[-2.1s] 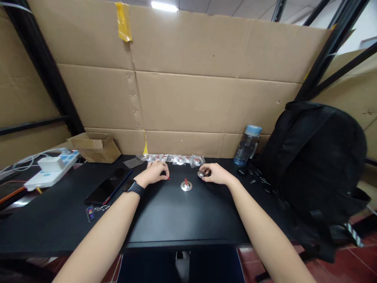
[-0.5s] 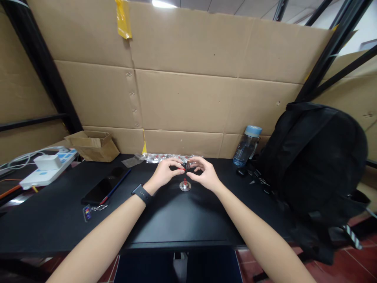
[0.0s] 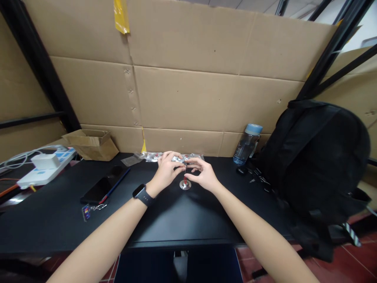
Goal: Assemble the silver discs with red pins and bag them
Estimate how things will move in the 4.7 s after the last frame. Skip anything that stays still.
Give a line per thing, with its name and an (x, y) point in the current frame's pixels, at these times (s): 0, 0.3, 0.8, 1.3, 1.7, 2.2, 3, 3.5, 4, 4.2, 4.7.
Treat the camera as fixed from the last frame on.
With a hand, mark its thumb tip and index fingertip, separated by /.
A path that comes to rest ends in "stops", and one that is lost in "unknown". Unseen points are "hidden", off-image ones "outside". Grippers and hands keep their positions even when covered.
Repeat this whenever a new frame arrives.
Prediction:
silver disc: (186, 165) (186, 165) (186, 167) (187, 167) (188, 168) (189, 168) (184, 172) (185, 172) (174, 175) (172, 178) (172, 178)
red pin: (184, 166) (184, 166) (184, 167) (184, 168) (185, 169) (184, 169) (188, 172) (187, 173) (174, 172) hidden hidden
left hand: (185, 167)/(185, 169) (184, 167)/(185, 168) (185, 166)/(185, 167) (184, 167)/(185, 167) (185, 169)/(186, 169) (185, 174)/(187, 161) (186, 180)/(189, 167) (187, 175)/(187, 175) (175, 172)/(175, 173) (173, 174)/(173, 177) (175, 173)/(172, 177)
right hand: (186, 176)/(187, 162) (186, 176)/(189, 166) (185, 175)/(188, 170) (188, 168)/(188, 170) (189, 171)/(189, 172) (190, 170)/(190, 172) (192, 171)/(192, 172) (190, 172)/(191, 174) (187, 181)/(181, 181) (186, 182)/(181, 181) (190, 183)/(190, 185)

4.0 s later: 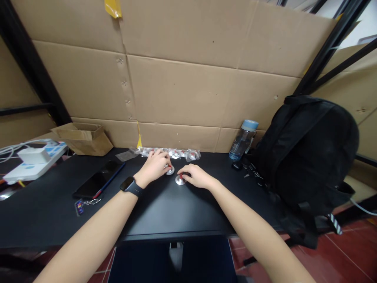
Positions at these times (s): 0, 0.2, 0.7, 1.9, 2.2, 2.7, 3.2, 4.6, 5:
silver disc: (170, 170) (168, 173) (168, 173) (177, 158) (181, 159) (181, 161) (182, 161) (188, 158) (190, 157)
red pin: (170, 167) hidden hidden (174, 158) (178, 160) hidden hidden (183, 158) (187, 157)
silver disc with red pin: (180, 180) (181, 180) (183, 180) (186, 160) (183, 159) (183, 161) (184, 161) (191, 158) (193, 157)
small clear plastic bag: (125, 156) (125, 156) (125, 156) (125, 156) (125, 156) (125, 156) (125, 156) hidden (144, 151)
left hand: (171, 167)/(171, 168) (169, 169)/(168, 172) (170, 168)/(168, 172) (175, 158)/(176, 161) (179, 161)/(180, 162) (179, 160)/(180, 160) (179, 158)/(179, 159) (135, 158)/(128, 158) (149, 154)/(149, 155)
right hand: (183, 176)/(177, 176) (182, 177)/(177, 176) (186, 178)/(186, 180) (189, 161)/(189, 163) (186, 163)/(187, 165) (187, 161)/(187, 160) (183, 165)/(183, 151) (186, 165)/(187, 152) (188, 163)/(189, 151)

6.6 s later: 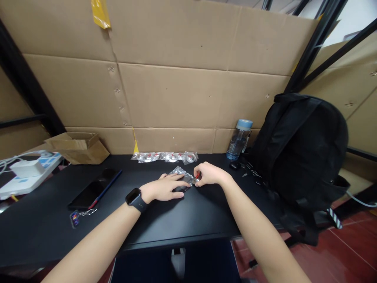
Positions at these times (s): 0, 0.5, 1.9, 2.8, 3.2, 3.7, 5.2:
small clear plastic bag: (183, 177) (181, 177) (182, 177) (180, 172) (178, 173) (178, 169) hidden
left hand: (183, 195)/(190, 187) (182, 201)/(191, 188) (176, 180)/(177, 175) (172, 174)/(176, 171) (172, 175)/(177, 171) (173, 170)/(172, 172) (173, 177)/(172, 169)
right hand: (198, 186)/(197, 180) (193, 185)/(190, 180) (189, 178)/(187, 173) (186, 171)/(187, 171) (189, 174)/(177, 170) (183, 168)/(182, 171) (190, 178)/(193, 166)

